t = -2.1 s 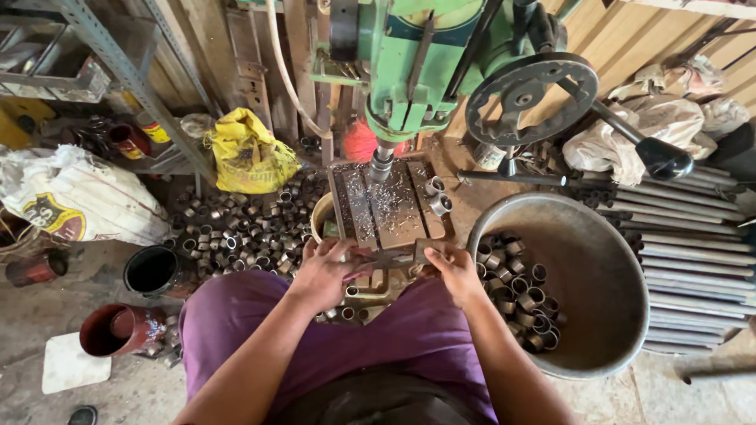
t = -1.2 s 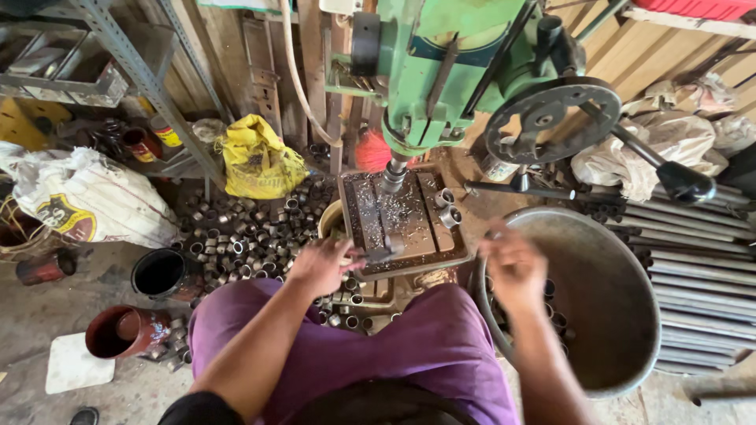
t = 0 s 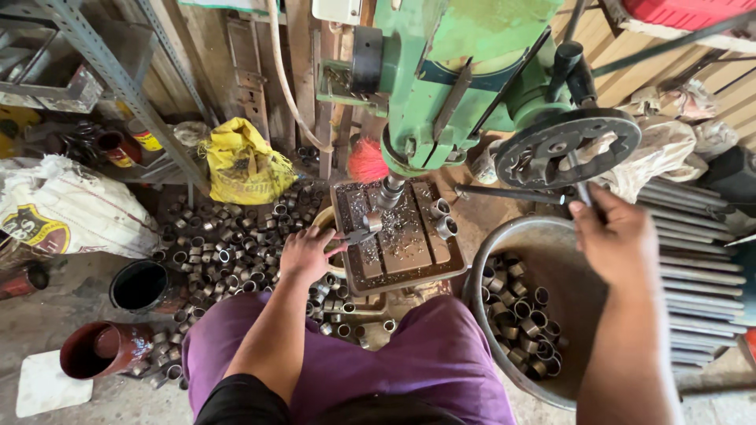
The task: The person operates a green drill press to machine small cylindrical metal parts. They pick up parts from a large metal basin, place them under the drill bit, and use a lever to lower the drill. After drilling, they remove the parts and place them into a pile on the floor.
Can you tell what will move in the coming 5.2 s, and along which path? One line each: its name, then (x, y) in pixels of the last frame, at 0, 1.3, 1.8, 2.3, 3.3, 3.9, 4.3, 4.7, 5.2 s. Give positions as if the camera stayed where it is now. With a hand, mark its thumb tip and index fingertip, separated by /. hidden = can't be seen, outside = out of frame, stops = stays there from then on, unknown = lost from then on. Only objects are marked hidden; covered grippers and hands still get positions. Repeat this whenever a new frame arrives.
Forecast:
drill press feed lever with black knobs: (582, 187) (561, 189) (554, 186) (552, 188) (554, 186) (552, 186) (541, 189) (619, 96) (619, 206)
right hand: (572, 207)/(579, 186) (549, 201)/(549, 215) (545, 197)/(548, 209) (542, 197)/(544, 208) (549, 195)/(543, 213) (548, 193)/(541, 210) (553, 176)/(538, 177) (610, 78)/(598, 58) (603, 184)/(600, 203)

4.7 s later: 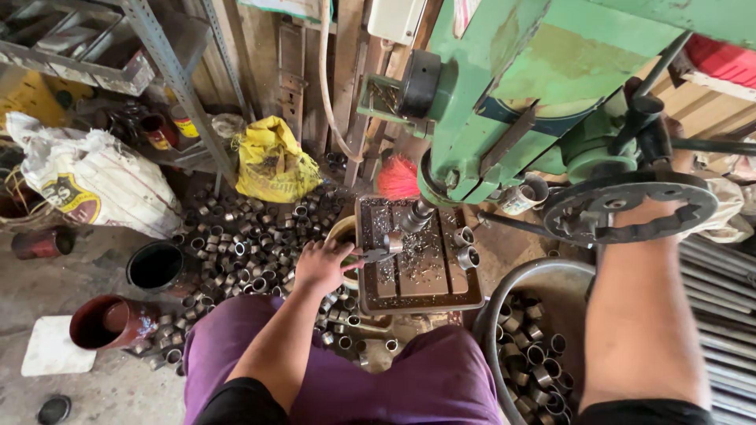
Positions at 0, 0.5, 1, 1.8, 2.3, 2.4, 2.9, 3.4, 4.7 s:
red-handled pliers: (366, 257) (364, 255) (364, 253) (366, 252) (365, 252) (366, 251) (362, 248) (305, 260) (420, 305)
drill press feed lever with black knobs: (679, 144) (664, 263) (630, 241) (608, 244) (661, 251) (581, 247) (717, 241) (742, 245) (742, 245)
short metal cylinder sleeve: (393, 242) (392, 242) (391, 239) (392, 240) (391, 239) (391, 239) (389, 236) (339, 246) hidden
left hand: (359, 262)/(351, 246) (357, 261)/(349, 244) (357, 261)/(347, 243) (358, 260)/(348, 242) (355, 261)/(347, 242) (357, 261)/(346, 244) (345, 258)/(344, 240) (299, 271)/(294, 264) (380, 320)/(402, 312)
right hand: (672, 124)/(660, 101) (650, 236)/(642, 255) (612, 258)/(615, 253) (597, 256)/(597, 244) (679, 279)/(684, 268) (706, 287)/(716, 276) (728, 317)/outside (520, 340)/(525, 340) (511, 309)/(513, 286)

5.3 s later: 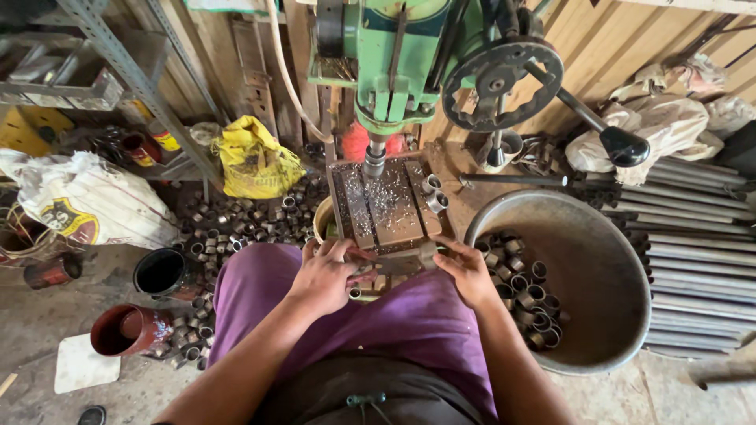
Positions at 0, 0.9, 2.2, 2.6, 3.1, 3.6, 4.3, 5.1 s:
red-handled pliers: (380, 264) (379, 275) (338, 227) stops
drill press feed lever with black knobs: (579, 107) (579, 107) (579, 107) (515, 154) (534, 148) (518, 152) (510, 157) (507, 157)
short metal cylinder sleeve: (430, 255) (422, 267) (362, 213) stops
left hand: (348, 284)/(356, 273) (356, 286)/(367, 274) (320, 235)/(312, 225) (326, 233)/(313, 226) (322, 234)/(314, 224) (326, 233)/(314, 224) stops
right hand: (436, 258)/(433, 240) (414, 298)/(406, 241) (569, 156)/(584, 127) (522, 177)/(530, 154) (550, 175)/(547, 160) (525, 179)/(521, 171) (514, 175)/(516, 171) (513, 175)/(517, 170)

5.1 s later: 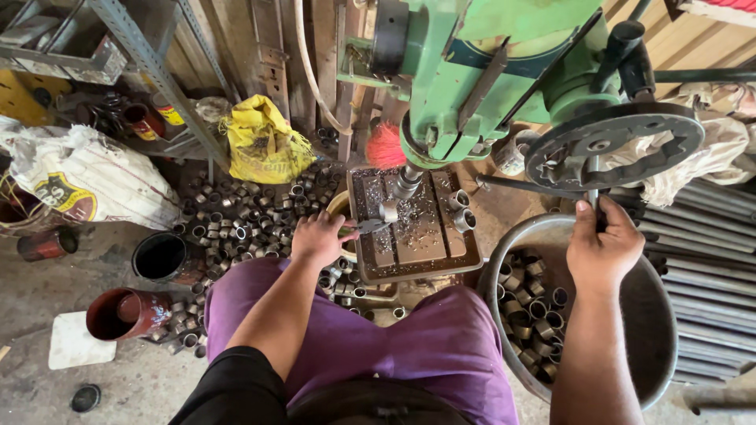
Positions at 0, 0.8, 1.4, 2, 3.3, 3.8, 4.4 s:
drill press feed lever with black knobs: (593, 192) (589, 194) (589, 191) (588, 191) (667, 203) (607, 195) (607, 194)
right hand: (582, 203)/(586, 198) (578, 201)/(582, 194) (578, 199)/(580, 192) (586, 194)/(576, 195) (661, 150)/(624, 129) (593, 217)/(592, 199) (594, 214)/(592, 200)

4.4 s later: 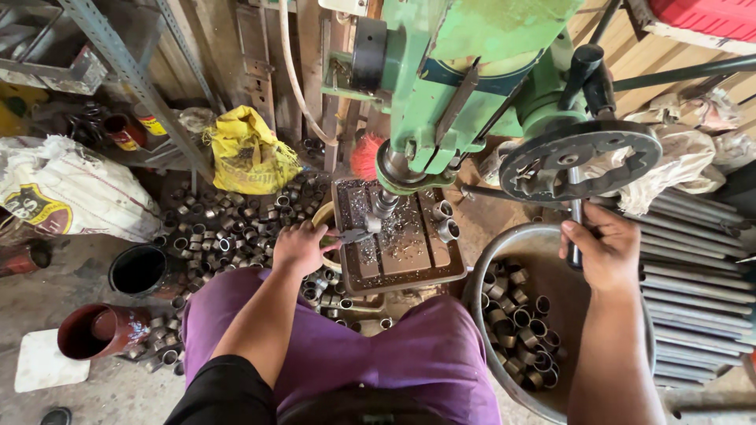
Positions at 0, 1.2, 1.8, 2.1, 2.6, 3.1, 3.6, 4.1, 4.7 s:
red-handled pliers: (346, 237) (331, 238) (269, 243) (338, 253) (385, 288) (371, 279) (345, 237) stops
drill press feed lever with black knobs: (576, 205) (667, 182) (667, 182) (667, 182) (667, 182) (667, 182) (667, 182) (586, 204) (580, 206)
short metal cylinder sleeve: hidden hidden (540, 312) (512, 297) (429, 287) (430, 277) (371, 222) stops
left hand: (336, 244)/(320, 234) (304, 257)/(310, 242) (251, 276)/(250, 252) (314, 270)/(322, 260) (350, 293)/(356, 288) (340, 280)/(342, 268) (340, 245)/(328, 234) (343, 243)/(332, 231) (343, 244)/(333, 231)
right hand: (566, 225)/(564, 211) (574, 286)/(581, 279) (527, 311)/(535, 311) (535, 290)/(517, 287) (445, 263)/(429, 277) (440, 263)/(429, 276) (602, 247)/(618, 228) (584, 223)/(586, 205) (567, 218)/(567, 210)

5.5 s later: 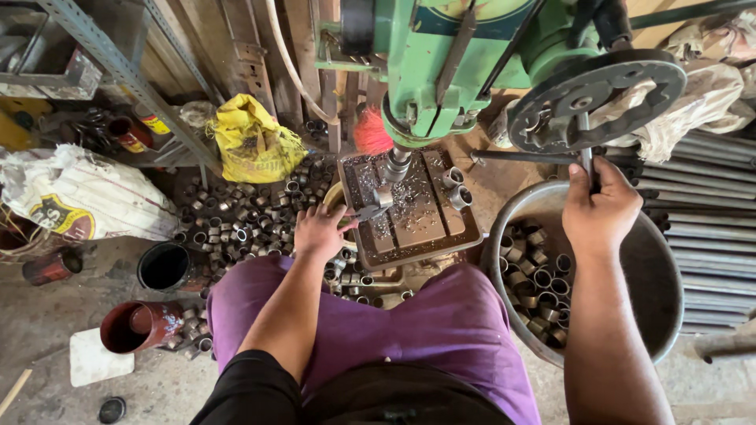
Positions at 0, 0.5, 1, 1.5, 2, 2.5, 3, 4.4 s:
drill press feed lever with black knobs: (586, 158) (588, 158) (583, 163) (583, 162) (581, 164) (597, 166) (592, 166) (618, 156)
right hand: (576, 166)/(586, 163) (577, 172)/(583, 166) (575, 171)/(579, 161) (573, 168)/(580, 156) (573, 168)/(578, 158) (587, 177)/(587, 170) (583, 173)/(586, 166) (598, 122)/(596, 119)

